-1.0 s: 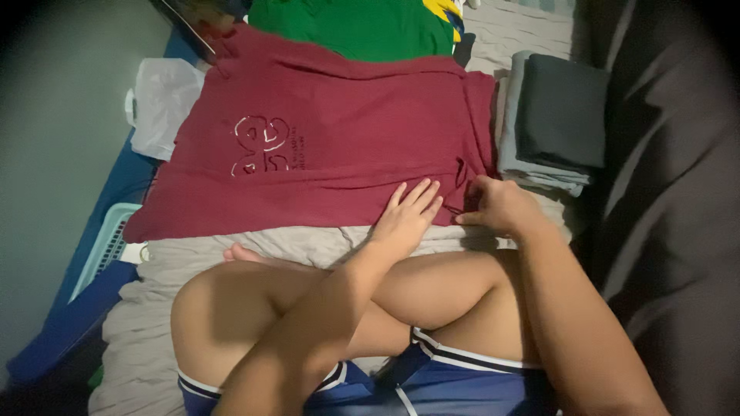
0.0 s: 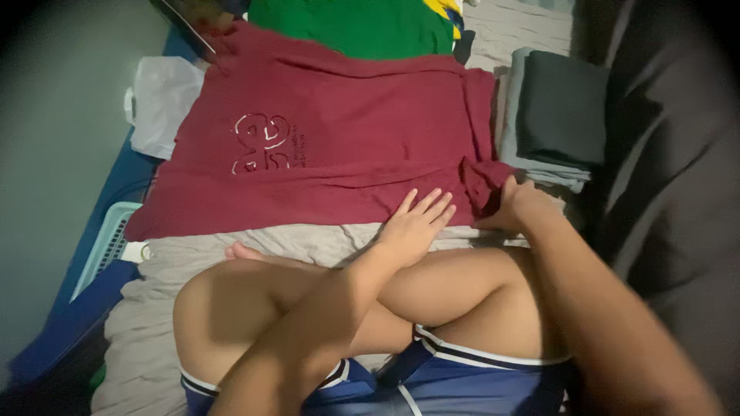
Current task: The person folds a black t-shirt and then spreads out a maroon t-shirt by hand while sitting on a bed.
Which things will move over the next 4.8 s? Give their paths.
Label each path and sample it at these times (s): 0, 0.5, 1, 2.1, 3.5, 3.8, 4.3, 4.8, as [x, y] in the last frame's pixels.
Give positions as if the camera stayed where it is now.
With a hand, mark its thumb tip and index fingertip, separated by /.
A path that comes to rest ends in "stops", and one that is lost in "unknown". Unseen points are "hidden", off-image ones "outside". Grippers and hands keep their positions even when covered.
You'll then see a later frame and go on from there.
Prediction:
maroon t-shirt: [330, 139] [328, 138] [330, 138] [334, 152] [334, 152] [333, 164] [326, 168] [323, 174]
left hand: [426, 238]/[451, 208] [427, 230]/[445, 209] [417, 222]/[433, 207] [299, 175]/[299, 168] [254, 123]/[237, 106] [270, 127]/[260, 113] [192, 114]/[211, 115] [191, 117]/[208, 109]
right hand: [478, 225]/[516, 180] [508, 197]/[519, 203] [510, 206]/[526, 189] [380, 178]/[388, 165] [276, 53]/[284, 57] [252, 87]/[260, 69] [269, 108]/[248, 107] [239, 131]/[230, 104]

